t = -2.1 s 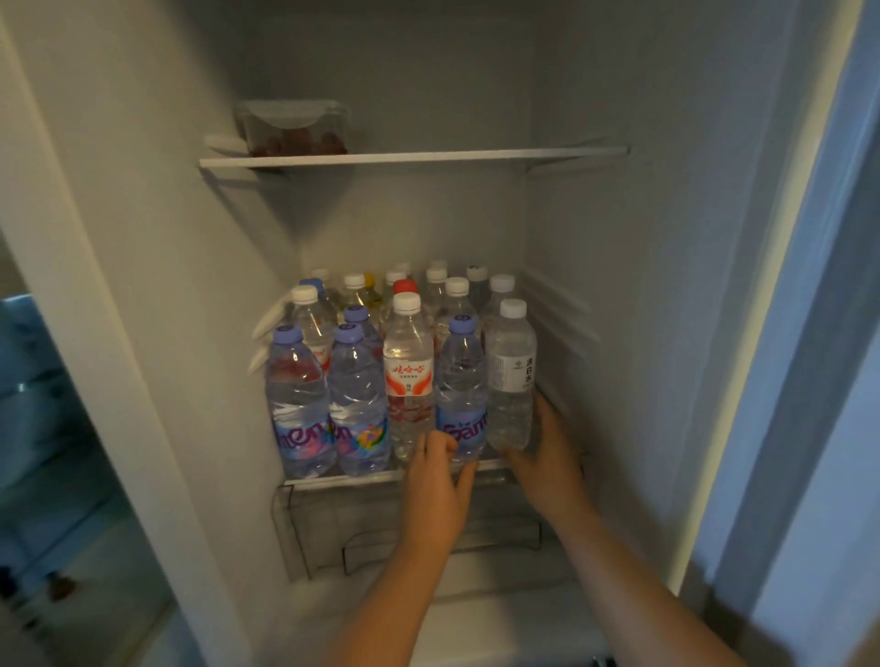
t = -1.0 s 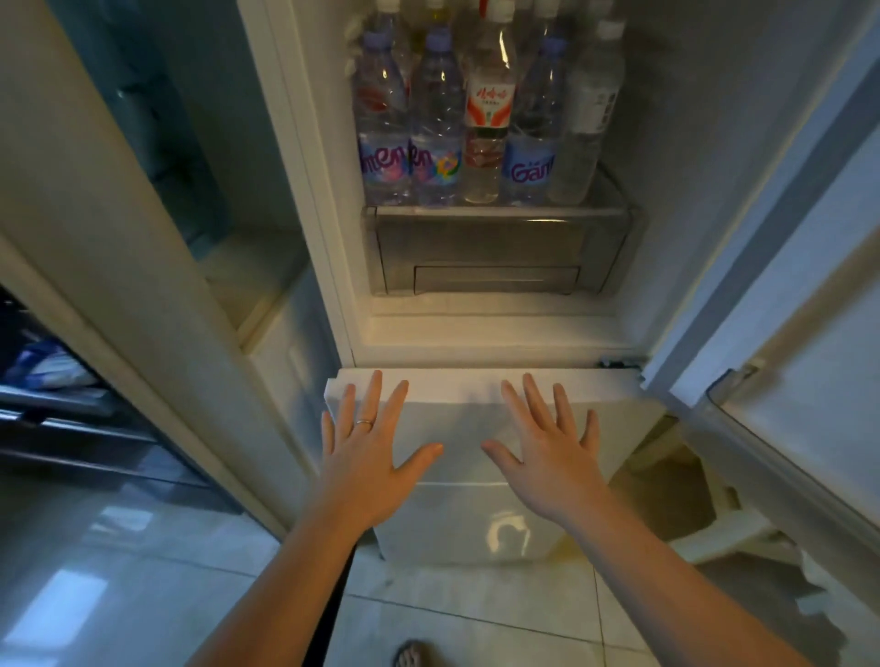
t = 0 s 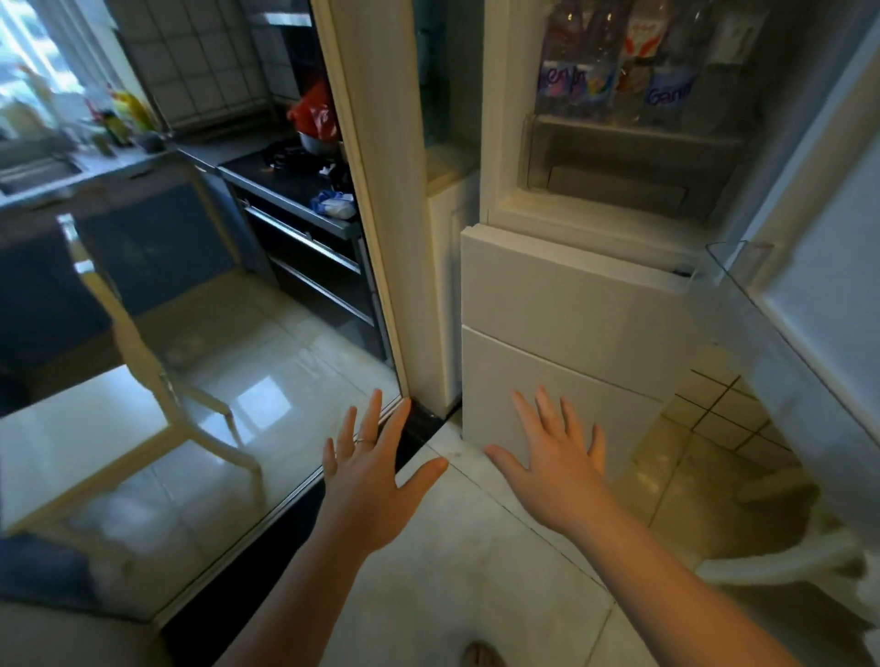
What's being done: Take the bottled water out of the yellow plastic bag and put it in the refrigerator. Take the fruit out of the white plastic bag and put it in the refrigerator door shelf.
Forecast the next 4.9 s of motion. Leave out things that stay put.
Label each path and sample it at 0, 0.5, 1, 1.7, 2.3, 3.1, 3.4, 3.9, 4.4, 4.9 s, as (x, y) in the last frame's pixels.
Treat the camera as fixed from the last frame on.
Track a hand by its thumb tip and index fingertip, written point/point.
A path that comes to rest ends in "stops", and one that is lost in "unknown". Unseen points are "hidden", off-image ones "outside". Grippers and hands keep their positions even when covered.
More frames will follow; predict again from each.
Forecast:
left hand: (440, 456)/(404, 392) outside/(478, 647) outside outside outside outside outside outside outside unknown
right hand: (492, 434)/(518, 381) outside/(656, 665) outside unknown

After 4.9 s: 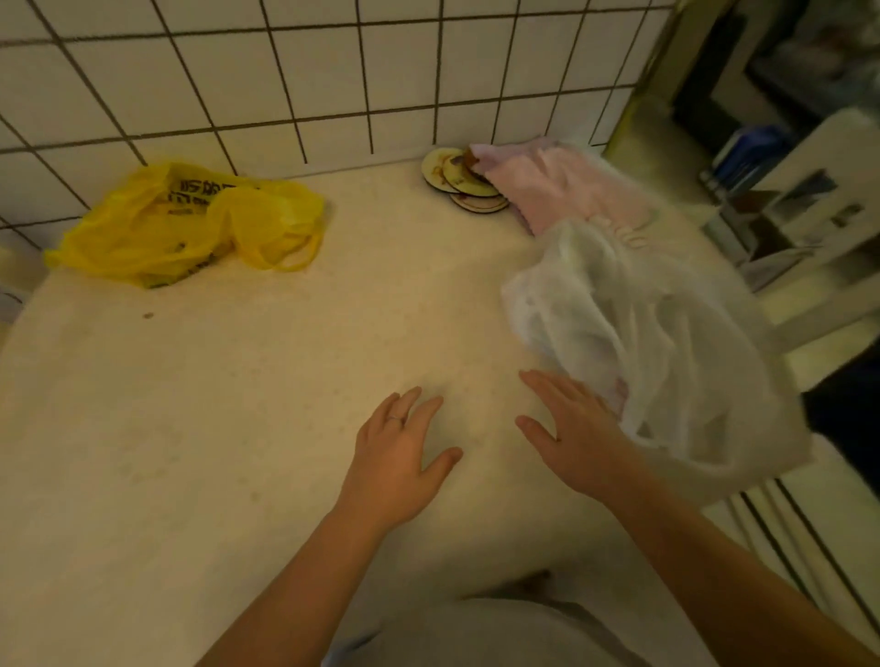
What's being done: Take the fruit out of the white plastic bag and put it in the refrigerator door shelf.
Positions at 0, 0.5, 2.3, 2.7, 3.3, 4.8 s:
white plastic bag with red print: (646, 351) (646, 351) hidden outside (117, 505) (201, 422)
left hand: (458, 444)/(438, 393) (681, 372)/(625, 329) unknown
right hand: (520, 415)/(523, 371) (693, 401)/(724, 346) unknown

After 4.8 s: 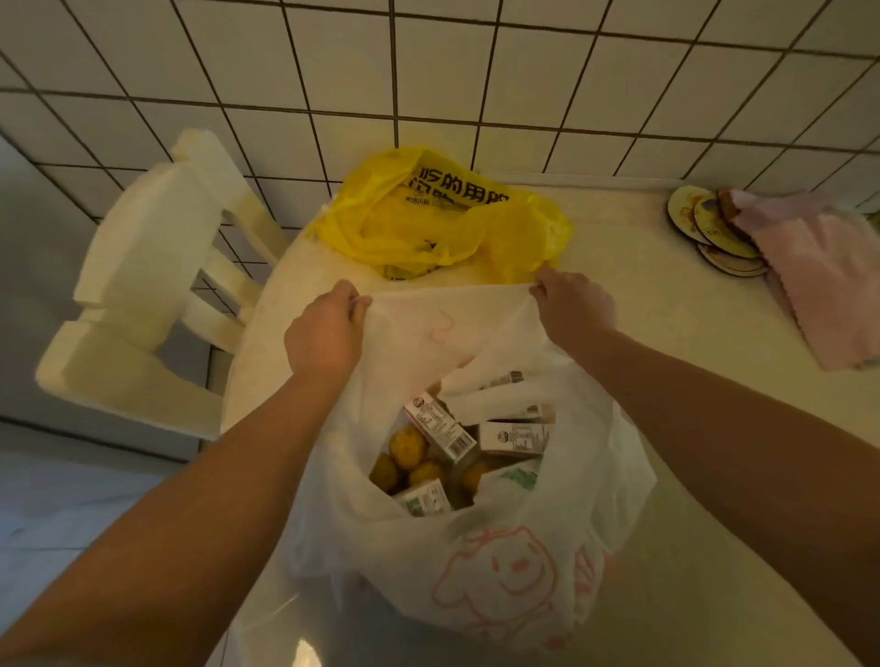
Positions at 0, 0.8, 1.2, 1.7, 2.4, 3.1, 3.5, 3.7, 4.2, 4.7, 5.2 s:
white plastic bag with red print: (467, 461) (448, 499) (445, 523) (442, 549) (443, 526) (434, 535) stops
small round orange fruit: (385, 472) (385, 472) (385, 472) (385, 472) (385, 472) (340, 505) (307, 509) (305, 519) (240, 596) outside outside
wrinkled yellow-orange fruit: (408, 447) (408, 447) (408, 447) (408, 447) (408, 447) (365, 478) (361, 475) (359, 465) (342, 564) outside outside
left hand: (363, 295)/(350, 310) (358, 551)/(344, 505) (280, 570)/(285, 569) (299, 556)/(318, 526) (275, 463)/(271, 475) (345, 538)/(338, 480) (324, 533)/(309, 493) (323, 544)/(304, 503) (261, 640)/(224, 589) outside outside
right hand: (541, 285)/(544, 289) (504, 550)/(484, 513) (518, 590)/(506, 575) (428, 622)/(430, 567) (380, 599)/(367, 508) (365, 481)/(364, 483) (358, 493)/(357, 475) (346, 497)/(340, 453) (306, 631)/(311, 560) outside unknown

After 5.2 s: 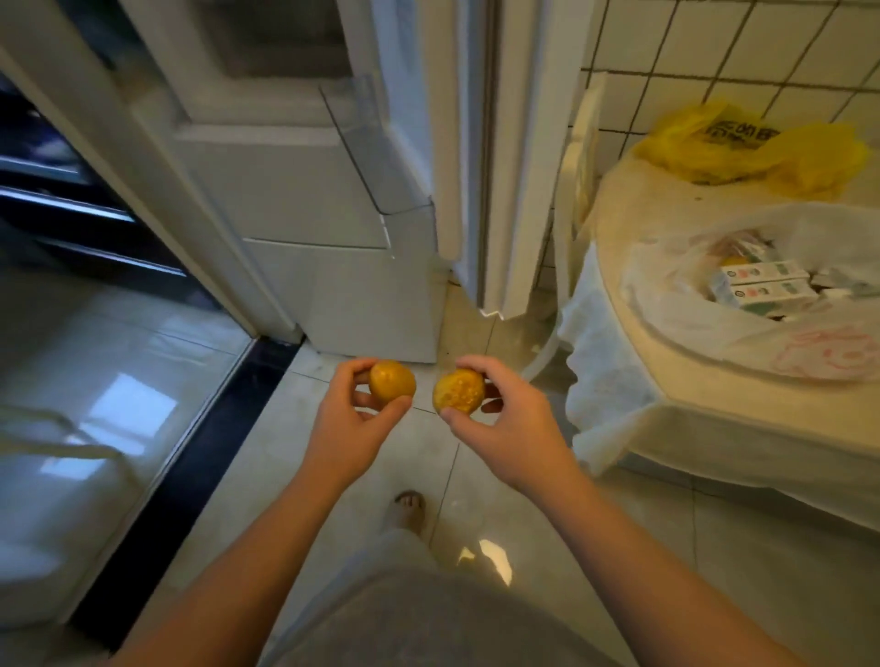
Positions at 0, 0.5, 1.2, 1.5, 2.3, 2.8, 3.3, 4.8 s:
white plastic bag with red print: (763, 292) (763, 292) (763, 292) (763, 292) (763, 292) (763, 292) (763, 292) (780, 301)
small round orange fruit: (392, 382) (235, 149) (355, 100) (362, 118) (371, 122) (371, 122) hidden hidden
wrinkled yellow-orange fruit: (459, 392) (273, 150) (377, 115) (375, 124) (390, 134) (390, 134) hidden hidden
left hand: (408, 398)/(384, 363) (262, 175)/(237, 139) (353, 104)/(361, 92) (358, 117)/(357, 104) (303, 164)/(300, 116) (462, 404)/(420, 335) (711, 465)/(680, 394) outside
right hand: (438, 410)/(450, 361) (262, 169)/(279, 127) (362, 119)/(380, 103) (365, 126)/(376, 124) (297, 189)/(336, 125) (481, 416)/(501, 322) (793, 443)/(795, 369) outside

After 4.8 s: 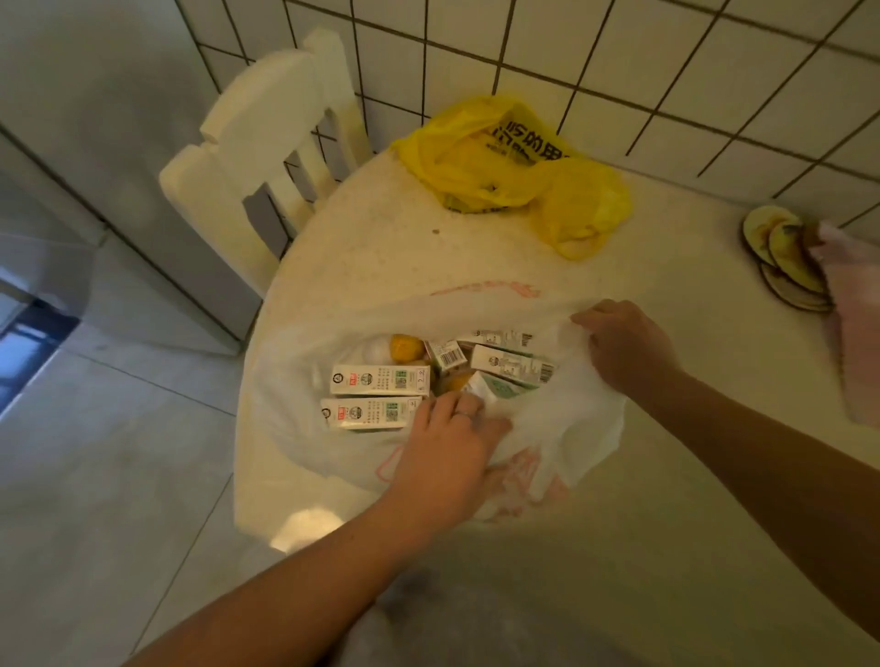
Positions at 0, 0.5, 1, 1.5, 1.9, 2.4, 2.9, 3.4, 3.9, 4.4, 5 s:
orange fruit with dark marks: (406, 348) (406, 348) (406, 348) (407, 349) (406, 352) (380, 334) (365, 314) (313, 375) outside outside outside
larger round orange fruit: hidden hidden hidden (415, 362) (414, 364) (414, 366) (434, 324) (382, 426) outside outside outside
left hand: (506, 469)/(506, 422) (537, 464)/(522, 443) (400, 337)/(404, 317) (398, 331)/(410, 331) (388, 360)/(418, 332) (375, 353)/(380, 314) (368, 335)/(362, 296) (311, 408)/(310, 350) outside outside outside
right hand: (604, 333)/(578, 321) (597, 353)/(604, 337) (481, 347)/(474, 307) (435, 350)/(424, 345) (434, 383)/(407, 368) (424, 391)/(408, 357) (434, 349)/(444, 305) (370, 446)/(402, 402) outside outside outside

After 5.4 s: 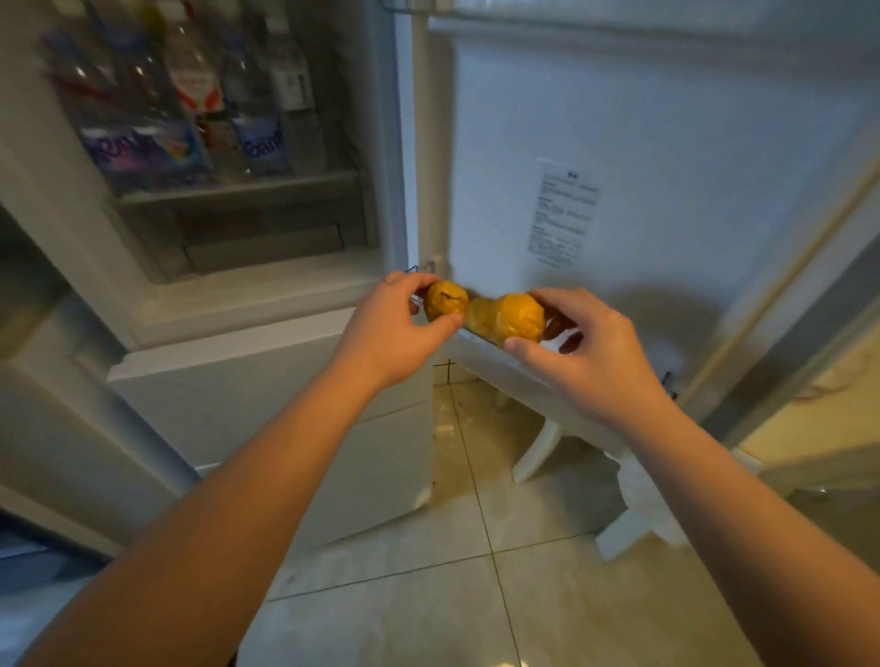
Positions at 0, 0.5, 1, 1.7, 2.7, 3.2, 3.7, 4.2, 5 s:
white plastic bag with red print: (756, 337) (756, 337) (756, 337) (756, 337) (756, 337) (756, 337) (762, 336) (738, 349) (760, 333)
orange fruit with dark marks: (445, 301) (481, 314) (483, 309) (572, 345) hidden hidden hidden hidden hidden
larger round orange fruit: (518, 319) (516, 343) (520, 354) (520, 354) hidden hidden hidden hidden hidden
left hand: (461, 318)/(448, 282) (479, 324)/(454, 307) (501, 311)/(475, 303) (636, 487)/(575, 420) outside/(866, 362) (818, 345)/(777, 328) (730, 308)/(707, 284) (686, 307)/(662, 304) (710, 342)/(695, 328)
right hand: (506, 342)/(516, 306) (506, 348)/(528, 349) (518, 323)/(529, 292) (717, 524)/(685, 425) outside (851, 331)/(811, 314) (780, 311)/(754, 287) (727, 300)/(705, 286) (769, 322)/(755, 326)

